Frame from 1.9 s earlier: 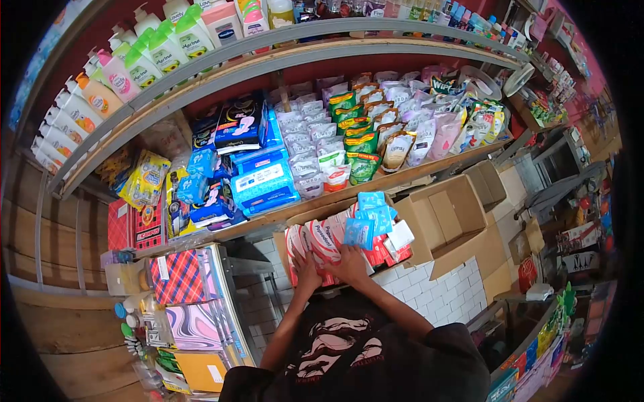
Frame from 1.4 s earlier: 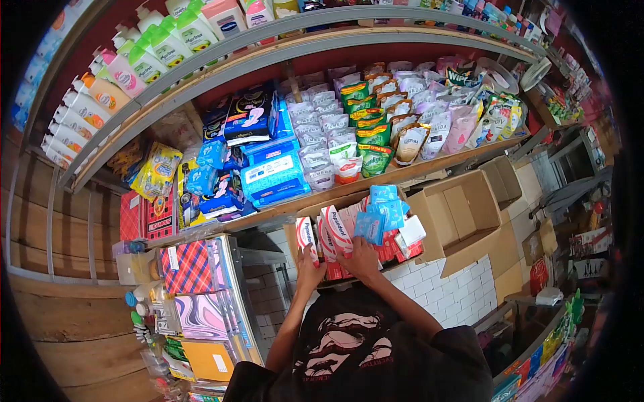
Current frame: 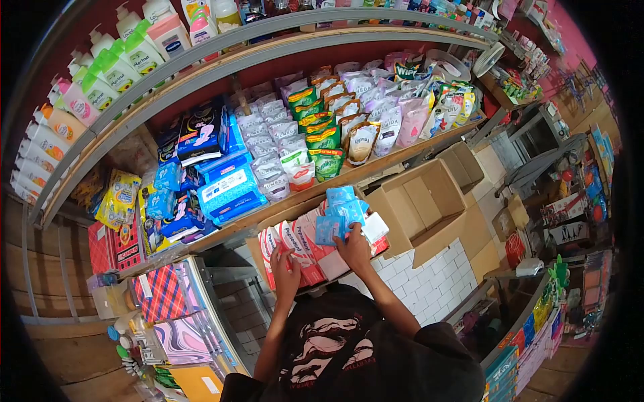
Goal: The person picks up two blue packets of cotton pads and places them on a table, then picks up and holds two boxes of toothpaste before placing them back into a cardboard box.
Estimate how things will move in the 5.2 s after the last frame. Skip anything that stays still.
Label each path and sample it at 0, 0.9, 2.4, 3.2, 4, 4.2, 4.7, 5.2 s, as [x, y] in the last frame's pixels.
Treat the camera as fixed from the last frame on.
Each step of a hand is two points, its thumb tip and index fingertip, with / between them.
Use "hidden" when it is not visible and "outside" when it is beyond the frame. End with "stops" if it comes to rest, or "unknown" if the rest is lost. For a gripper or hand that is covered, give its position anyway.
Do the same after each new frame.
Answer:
blue cotton packet: [330, 230] [318, 247] [297, 254] [285, 263] [297, 317] [305, 348] [348, 399] outside
blue cotton packet: [348, 213] [348, 213] [336, 221] [320, 245] [311, 288] [310, 327] [337, 392] outside
left hand: [295, 260]/[292, 251] [315, 253]/[301, 234] [291, 263]/[291, 252] [285, 279]/[279, 263] [308, 335]/[289, 327] [319, 365]/[299, 360] outside outside
right hand: [338, 238]/[353, 227] [331, 232]/[330, 230] [344, 227]/[347, 215] [332, 243]/[326, 237] [318, 279]/[310, 278] [314, 318]/[306, 318] [334, 388]/[329, 388] outside

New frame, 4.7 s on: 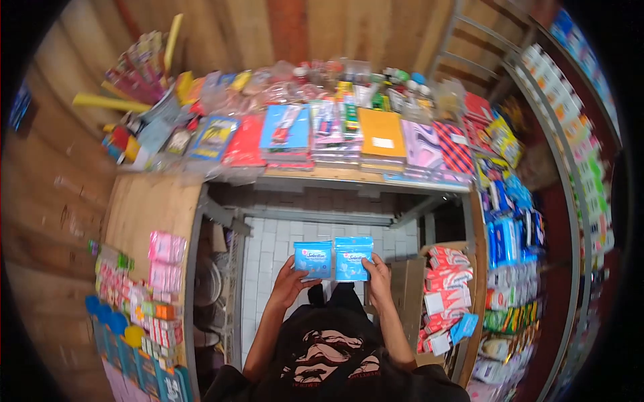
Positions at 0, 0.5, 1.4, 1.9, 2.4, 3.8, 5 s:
blue cotton packet: [313, 259] [251, 253] [201, 242] [187, 240] [189, 227] [177, 222] [178, 223]
blue cotton packet: [353, 259] [275, 230] [179, 212] [172, 220] [169, 221] hidden hidden
left hand: [305, 273]/[305, 256] [248, 266]/[242, 253] [198, 249]/[192, 244] [181, 247]/[178, 241] [178, 233]/[174, 228] [179, 226]/[182, 231] [185, 226]/[185, 233]
right hand: [364, 260]/[361, 255] [286, 225]/[282, 224] [185, 208]/[182, 206] [178, 213]/[176, 210] [175, 207]/[176, 203] [176, 214]/[174, 208] [178, 214]/[175, 208]

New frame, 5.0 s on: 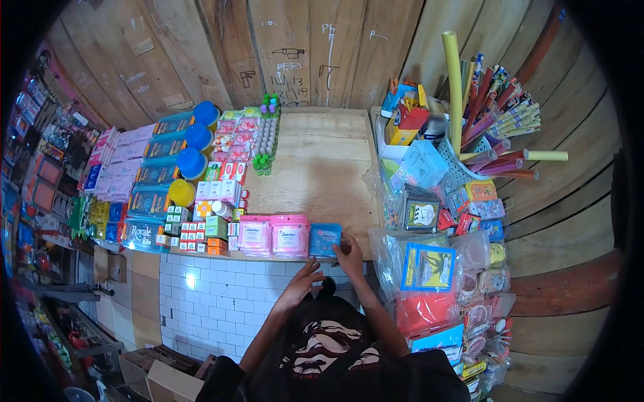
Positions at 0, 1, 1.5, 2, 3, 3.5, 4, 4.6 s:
left hand: [319, 273]/[314, 259] [303, 308]/[302, 309] [304, 344]/[296, 333] [308, 378]/[307, 370] outside outside outside outside
right hand: [334, 246]/[342, 235] [320, 337]/[322, 341] [287, 363]/[285, 365] [273, 381]/[268, 380] outside outside outside outside

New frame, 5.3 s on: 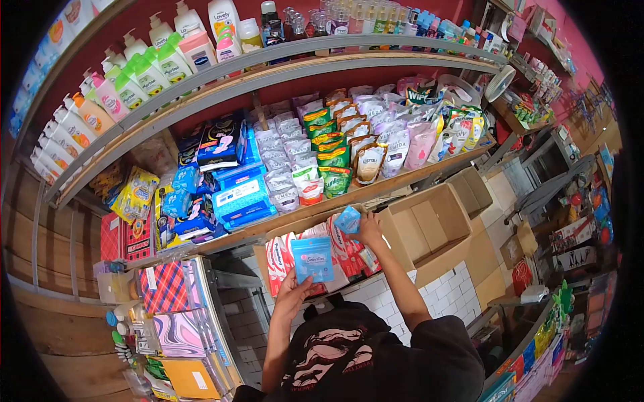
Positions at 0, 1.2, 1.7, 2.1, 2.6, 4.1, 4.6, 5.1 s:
blue cotton packet: [313, 259] [303, 263] [291, 277] [281, 291] [276, 298] outside outside outside
blue cotton packet: [348, 220] [347, 243] [334, 266] [322, 281] [311, 278] outside outside outside
left hand: [309, 279]/[307, 264] [301, 282]/[299, 268] [287, 296]/[286, 283] [273, 309]/[274, 298] [271, 317]/[271, 306] outside outside outside
right hand: [349, 239]/[364, 210] [347, 241]/[351, 230] [341, 253]/[336, 250] [332, 267]/[323, 267] [318, 258]/[308, 261] outside outside outside

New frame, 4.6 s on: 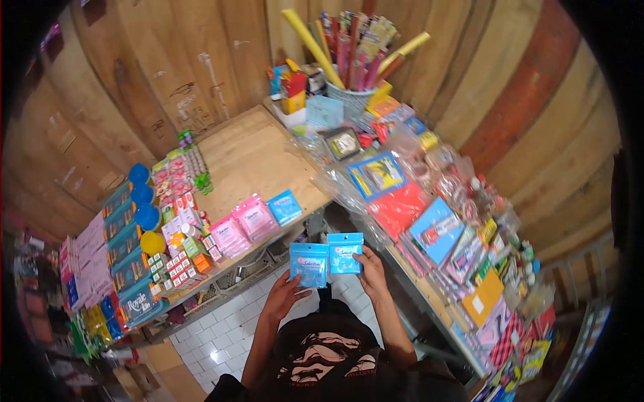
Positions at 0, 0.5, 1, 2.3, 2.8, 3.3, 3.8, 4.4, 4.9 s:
blue cotton packet: [309, 264] [295, 250] [282, 244] [290, 198] [281, 202] stops
blue cotton packet: [345, 253] [306, 202] [282, 204] hidden hidden hidden hidden hidden hidden
left hand: [297, 277]/[301, 270] [287, 263]/[289, 256] [272, 255]/[274, 247] [287, 216]/[280, 216] [285, 215]/[280, 213] [290, 224]/[291, 219] [294, 276]/[289, 275] [267, 297]/[263, 298] [301, 270]/[297, 271]
right hand: [354, 254]/[352, 247] [313, 201]/[313, 191] [289, 200]/[291, 189] [295, 194]/[298, 187] [286, 197]/[290, 187] [297, 196]/[299, 188] [322, 258]/[329, 260] [336, 312]/[340, 314] [332, 343]/[335, 343]

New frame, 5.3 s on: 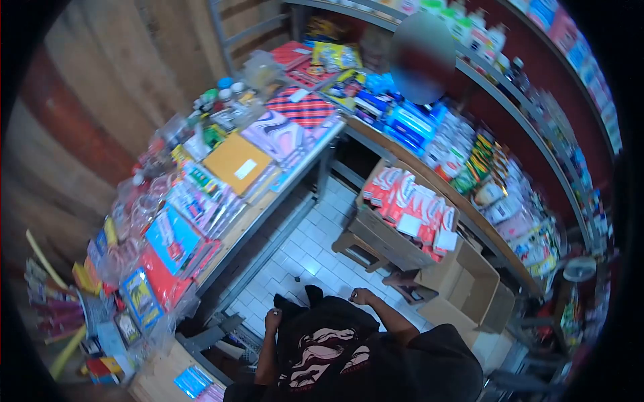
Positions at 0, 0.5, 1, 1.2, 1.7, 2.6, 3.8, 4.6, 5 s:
small cotton bud pack: [409, 225] [409, 225] [409, 225] [409, 223] [417, 225] [413, 220] [412, 213] stops
small cotton bud pack: hidden [435, 242] [435, 242] [435, 242] [435, 242] [433, 241] [424, 235] [426, 233] [425, 229]
left hand: [282, 310]/[280, 312] [297, 283]/[293, 284] [305, 246]/[301, 248] [320, 236]/[315, 238] [395, 214]/[394, 215] [416, 213]/[418, 212] [417, 206]/[416, 202] [425, 221]/[425, 209] [423, 220]/[422, 209]
right hand: [347, 301]/[352, 297] [388, 263]/[388, 261] [415, 235]/[418, 219] [418, 233]/[419, 219] [432, 216]/[433, 216] [442, 241]/[440, 252] [440, 230]/[435, 230] [441, 229]/[436, 230] [457, 239]/[460, 243]

